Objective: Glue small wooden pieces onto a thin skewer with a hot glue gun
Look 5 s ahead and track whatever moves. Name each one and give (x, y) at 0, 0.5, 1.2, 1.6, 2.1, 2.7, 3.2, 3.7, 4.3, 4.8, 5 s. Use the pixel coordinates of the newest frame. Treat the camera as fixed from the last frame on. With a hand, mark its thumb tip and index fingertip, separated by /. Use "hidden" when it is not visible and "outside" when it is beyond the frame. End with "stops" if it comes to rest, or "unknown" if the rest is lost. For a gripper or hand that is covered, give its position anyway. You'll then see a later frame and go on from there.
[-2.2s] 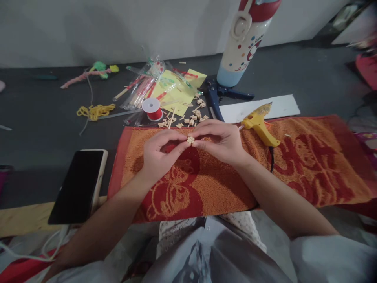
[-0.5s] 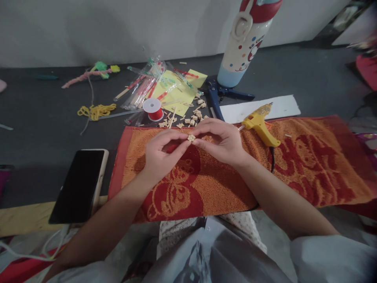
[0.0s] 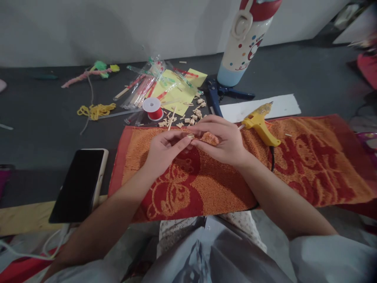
small flower-shaped cluster of wooden pieces: (191, 137) (188, 134) (191, 136) (186, 132) (177, 124) (178, 126) (180, 126) (190, 136) (191, 136) (191, 139) (191, 139)
left hand: (192, 138)/(190, 138) (190, 135)/(190, 141) (192, 136)/(192, 141) (187, 130)/(186, 138) (178, 123)/(175, 129) (179, 124)/(176, 130) (180, 124)/(177, 130) (193, 136)/(188, 138) (189, 141)/(187, 139) (189, 142)/(190, 141) (191, 144)/(191, 145)
right hand: (192, 142)/(186, 131) (195, 137)/(191, 129) (196, 136)/(197, 138) (209, 123)/(209, 127) (215, 117)/(221, 122) (218, 118)/(209, 117) (207, 124)/(210, 124) (194, 141)/(188, 132) (194, 140)/(186, 134) (195, 140)/(185, 139) (195, 140)/(184, 139)

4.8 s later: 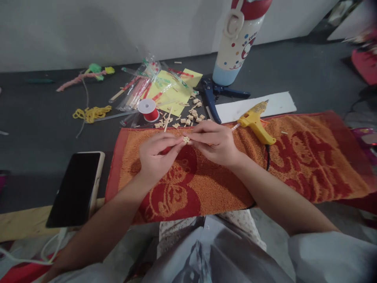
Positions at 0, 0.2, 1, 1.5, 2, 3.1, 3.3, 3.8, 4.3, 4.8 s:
right hand: (190, 141)/(179, 140) (190, 141)/(178, 140) (188, 142)/(184, 138) (187, 144)/(186, 140) (189, 143)/(186, 143) (189, 144)/(185, 140) (188, 146)/(186, 141) (187, 147)/(188, 143) (186, 145)/(186, 142) (186, 146)/(185, 140)

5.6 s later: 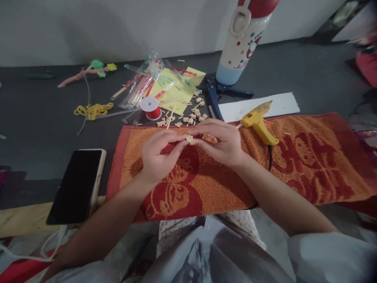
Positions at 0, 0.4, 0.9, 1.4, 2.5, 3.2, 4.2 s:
left hand: (187, 142)/(188, 140) (187, 141)/(187, 141) (187, 141)/(190, 139) (190, 143)/(191, 142) (186, 137)/(187, 137) (192, 138)/(189, 135) (188, 135)/(187, 127)

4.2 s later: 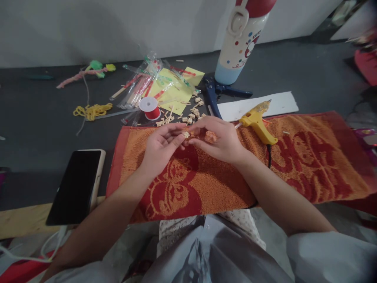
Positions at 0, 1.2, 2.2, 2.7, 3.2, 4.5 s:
small flower-shaped cluster of wooden pieces: (186, 134) (189, 136) (188, 138) (197, 133) (197, 128) (189, 138)
left hand: (186, 135)/(186, 127) (190, 141)/(183, 127) (188, 139)/(187, 139) (189, 142)/(190, 144) (187, 141)/(188, 139) (185, 140)/(187, 139)
right hand: (189, 141)/(189, 134) (192, 139)/(188, 134) (190, 141)/(187, 137) (200, 135)/(199, 135) (199, 132)/(197, 129) (189, 139)/(186, 134)

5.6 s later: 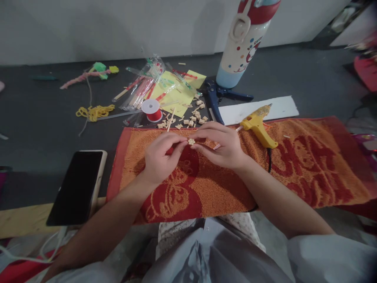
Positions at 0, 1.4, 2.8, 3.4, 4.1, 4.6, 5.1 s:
small flower-shaped cluster of wooden pieces: (191, 141) (191, 141) (191, 142) (191, 141) (193, 141) (196, 148) (196, 156)
left hand: (186, 141)/(188, 142) (188, 144)/(189, 143) (189, 145)/(189, 146) (189, 143)/(189, 144) (190, 144)/(190, 144) (193, 150)/(201, 141) (198, 159)/(198, 153)
right hand: (192, 146)/(190, 140) (194, 143)/(190, 141) (194, 142)/(193, 145) (194, 145)/(193, 142) (193, 146)/(192, 142) (196, 153)/(194, 148) (198, 160)/(193, 159)

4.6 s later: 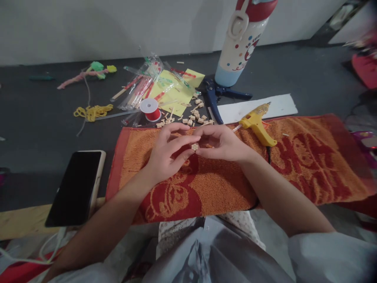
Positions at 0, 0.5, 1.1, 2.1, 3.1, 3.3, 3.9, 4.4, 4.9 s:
small flower-shaped cluster of wooden pieces: (195, 147) (195, 155) (197, 158) (202, 152) (206, 128) (206, 128) hidden hidden hidden
left hand: (192, 149)/(199, 140) (197, 158)/(197, 152) (198, 160)/(200, 156) (195, 157)/(202, 149) (178, 142)/(189, 145) (178, 143)/(189, 145) (168, 135)/(177, 136) (159, 130)/(167, 128) (157, 129)/(162, 124)
right hand: (194, 152)/(193, 147) (197, 159)/(191, 158) (199, 162)/(192, 158) (201, 159)/(199, 155) (214, 122)/(213, 117) (215, 118)/(216, 119) (206, 125)/(210, 129) (205, 132)/(207, 136) (203, 134)/(206, 137)

